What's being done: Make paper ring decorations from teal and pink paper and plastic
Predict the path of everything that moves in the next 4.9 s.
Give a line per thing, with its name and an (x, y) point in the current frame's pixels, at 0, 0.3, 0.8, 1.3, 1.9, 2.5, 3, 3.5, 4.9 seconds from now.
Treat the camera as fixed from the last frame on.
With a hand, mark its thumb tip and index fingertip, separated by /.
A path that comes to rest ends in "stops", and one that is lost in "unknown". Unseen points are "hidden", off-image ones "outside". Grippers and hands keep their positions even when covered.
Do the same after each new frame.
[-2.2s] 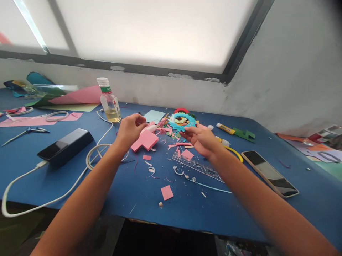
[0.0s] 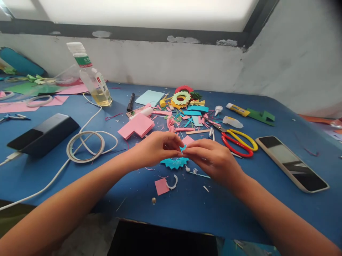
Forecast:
thin red thread: hidden (179, 157) (178, 166) (177, 168) (177, 169) (177, 170) hidden hidden hidden
left hand: (182, 155)/(184, 151) (174, 155)/(177, 158) (174, 159)/(179, 160) (175, 161)/(179, 163) (174, 157)/(175, 161) (174, 161)/(174, 164) (175, 159)/(171, 164) (174, 158)/(170, 163) (134, 121)/(131, 120)
right hand: (188, 154)/(182, 155) (188, 159)/(180, 161) (185, 172)/(181, 173) (183, 174)/(180, 176) (184, 174)/(180, 176) (183, 175)/(179, 175) (183, 174)/(178, 177) (182, 175)/(179, 177) (184, 184)/(176, 191)

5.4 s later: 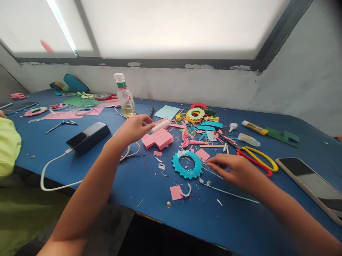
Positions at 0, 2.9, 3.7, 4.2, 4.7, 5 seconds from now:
white tape roll: (119, 150) (159, 168) (163, 164) (166, 164) stops
scissors with red and yellow handles: (249, 155) hidden (223, 154) (211, 165) (211, 166) (208, 166)
left hand: (154, 128)/(151, 127) (159, 184)/(162, 162) (165, 179)/(165, 152) (170, 178)/(170, 153) (171, 177)/(170, 161) (171, 178)/(170, 160)

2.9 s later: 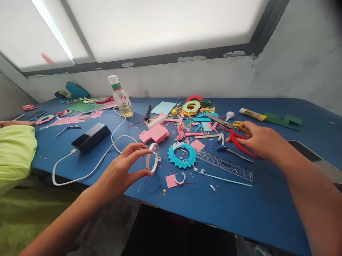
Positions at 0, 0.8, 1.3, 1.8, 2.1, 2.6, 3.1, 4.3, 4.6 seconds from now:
white tape roll: (152, 159) (155, 155) (158, 154) (158, 155) (157, 155) (158, 155) (157, 158) (156, 159) (147, 157)
scissors with red and yellow handles: hidden (212, 142) (199, 152) (199, 154) (197, 154) (197, 154) (192, 159) (192, 157) (195, 150)
left hand: (151, 172)/(153, 153) (157, 168)/(156, 144) (162, 166)/(160, 144) (162, 166)/(160, 151) (163, 166)/(160, 150) (164, 166)/(160, 151) (162, 168)/(159, 149) (159, 165)/(155, 144) (149, 164)/(146, 144)

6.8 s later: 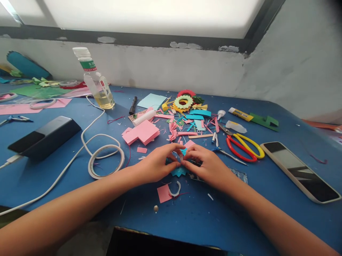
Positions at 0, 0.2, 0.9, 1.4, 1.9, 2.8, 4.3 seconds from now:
left hand: (179, 163)/(186, 148) (179, 161)/(186, 139) (179, 169)/(180, 169) (179, 160)/(178, 167) (177, 152)/(175, 156) (176, 168)/(174, 170) (174, 170)/(178, 173)
right hand: (183, 161)/(185, 164) (186, 155)/(188, 161) (187, 155)/(191, 161) (186, 155)/(189, 162) (183, 165)/(187, 172) (180, 168)/(183, 174) (181, 169)/(178, 170)

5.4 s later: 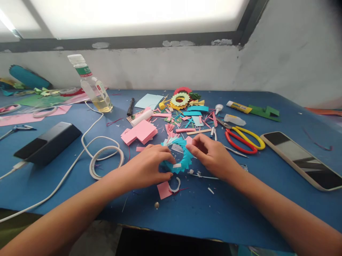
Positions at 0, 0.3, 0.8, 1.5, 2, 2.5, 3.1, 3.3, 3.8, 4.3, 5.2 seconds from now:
teal spiky paper ring: (176, 155) (181, 143) (186, 140) (189, 140) (189, 140) (188, 142) (176, 142) (174, 146) (175, 149) (176, 149) (167, 158)
thin red thread: (182, 190) (182, 190) (182, 190) (182, 190) (182, 190) (182, 190) (182, 190) (182, 190) (179, 192) (178, 182) (177, 165)
left hand: (170, 173)/(175, 167) (172, 159)/(180, 153) (173, 155)/(177, 155) (177, 158)/(180, 159) (177, 157)/(179, 158) (177, 157)/(177, 158) (143, 136)/(147, 133) (155, 144)/(163, 143) (169, 188)/(170, 191) (169, 166)/(173, 159) (174, 163)/(179, 164)
right hand: (186, 147)/(192, 150) (184, 155)/(188, 170) (181, 159)/(185, 173) (183, 162)/(180, 173) (183, 162)/(181, 172) (182, 163)/(183, 176) (180, 154)/(183, 168) (180, 155)/(187, 167) (185, 189)/(183, 190) (186, 182)/(184, 190) (184, 167)/(177, 167)

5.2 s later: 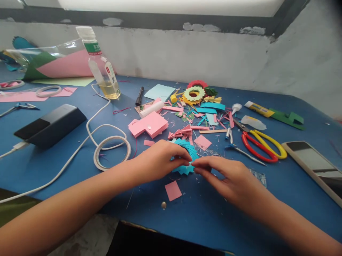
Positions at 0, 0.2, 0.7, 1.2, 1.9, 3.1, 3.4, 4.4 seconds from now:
thin red thread: (190, 164) (191, 164) (191, 166) (193, 167) hidden (196, 171) (196, 172) hidden
left hand: (187, 162)/(192, 165) (187, 160)/(191, 162) (186, 162)/(190, 162) (188, 164)/(191, 164) (190, 167)/(193, 169) (189, 166)/(194, 167) (189, 167)/(193, 168) (194, 178)/(193, 177)
right hand: (200, 168)/(191, 168) (200, 169)/(189, 169) (200, 173)/(189, 172) (202, 174)/(191, 175) (204, 176)/(195, 179) (209, 178)/(202, 186) stops

